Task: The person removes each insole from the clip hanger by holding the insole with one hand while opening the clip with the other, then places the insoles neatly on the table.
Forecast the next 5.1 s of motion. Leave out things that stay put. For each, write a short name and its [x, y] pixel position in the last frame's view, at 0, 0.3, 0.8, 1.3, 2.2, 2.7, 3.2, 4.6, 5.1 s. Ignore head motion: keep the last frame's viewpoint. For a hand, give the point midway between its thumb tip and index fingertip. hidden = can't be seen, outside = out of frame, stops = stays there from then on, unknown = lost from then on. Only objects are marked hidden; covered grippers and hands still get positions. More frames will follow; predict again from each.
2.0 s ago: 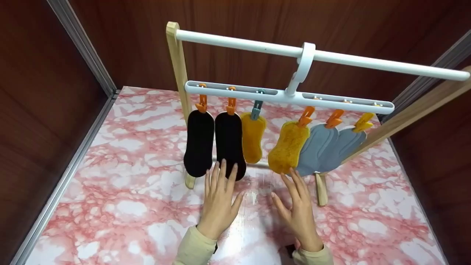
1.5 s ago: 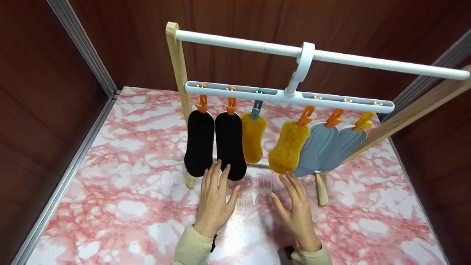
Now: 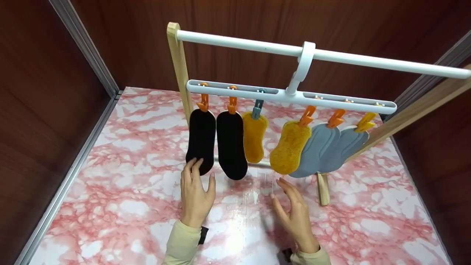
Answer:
left hand: [211, 164] [206, 161] [202, 155] [198, 149] [199, 143] [204, 143] stops
right hand: [278, 186] [278, 186] [277, 187] [276, 188] [276, 189] [276, 190] [276, 189] [259, 172] [253, 164]

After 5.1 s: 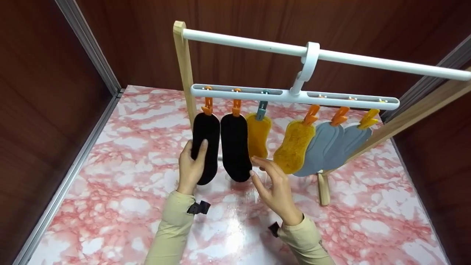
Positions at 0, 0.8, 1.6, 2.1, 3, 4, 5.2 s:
right hand: [256, 163] [248, 151] [236, 142] [228, 133] [217, 116] [207, 109] [208, 107]

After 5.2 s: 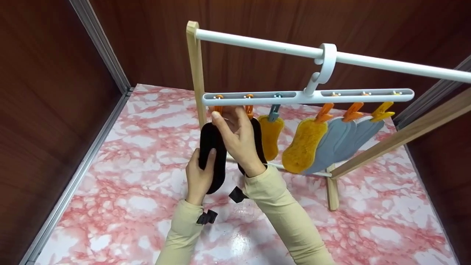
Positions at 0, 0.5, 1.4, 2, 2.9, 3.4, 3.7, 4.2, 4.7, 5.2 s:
black insole: [213, 158] [213, 166] [215, 180] [217, 188] [217, 195] [218, 196] [219, 196] [218, 195] [218, 196] [221, 201]
left hand: [216, 151] [214, 158] [216, 170] [216, 177] [217, 183] [216, 184] [216, 185] [216, 184] [216, 182] [237, 169]
right hand: [220, 107] [220, 109] [216, 109] [215, 108] [212, 115] [218, 116] [220, 117] [223, 119] [229, 122] [235, 122]

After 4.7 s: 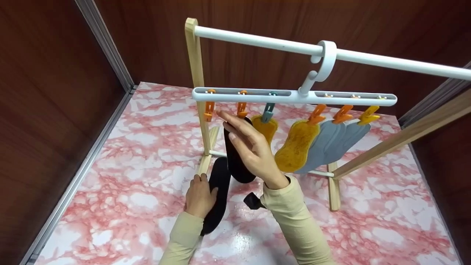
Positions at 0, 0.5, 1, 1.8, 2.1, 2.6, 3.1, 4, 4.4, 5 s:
black insole: [235, 153] [235, 153] [239, 149] [237, 145] [237, 145] [233, 147] [234, 151] [234, 157] [229, 160] [221, 164]
left hand: [216, 181] [237, 169] [240, 156] [243, 153] [244, 151] [242, 152] [240, 152] [237, 158] [231, 160] [224, 168]
right hand: [230, 123] [235, 123] [247, 123] [258, 121] [257, 118] [250, 112] [247, 106] [247, 106] [243, 103] [244, 103]

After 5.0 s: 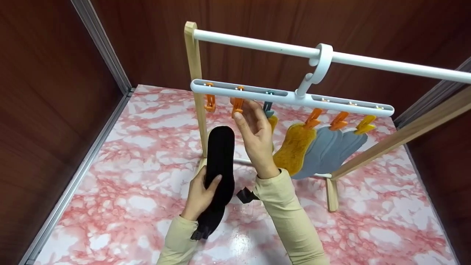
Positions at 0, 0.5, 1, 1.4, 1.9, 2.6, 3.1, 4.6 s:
black insole: [221, 166] [217, 173] [214, 183] [214, 191] [214, 198] [215, 200] [216, 200] [221, 204]
left hand: [223, 170] [219, 176] [214, 183] [214, 187] [214, 193] [214, 195] [212, 195] [233, 160]
right hand: [242, 105] [241, 106] [243, 109] [245, 111] [245, 116] [247, 120] [248, 124] [270, 127]

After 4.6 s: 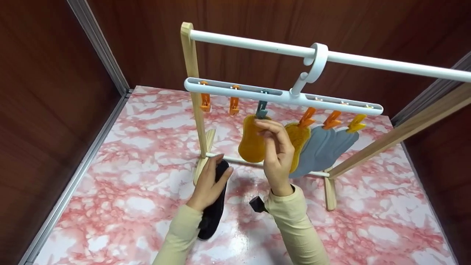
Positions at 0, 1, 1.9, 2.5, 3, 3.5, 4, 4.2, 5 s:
yellow insole: [252, 139] [254, 138] [254, 146] [253, 149] [253, 152] [252, 158] [249, 164] [246, 166] [245, 176]
left hand: [231, 159] [251, 149] [253, 149] [251, 151] [251, 153] [249, 160] [245, 167] [244, 168] [244, 177]
right hand: [266, 126] [277, 125] [268, 114] [267, 111] [270, 109] [270, 108] [266, 110] stops

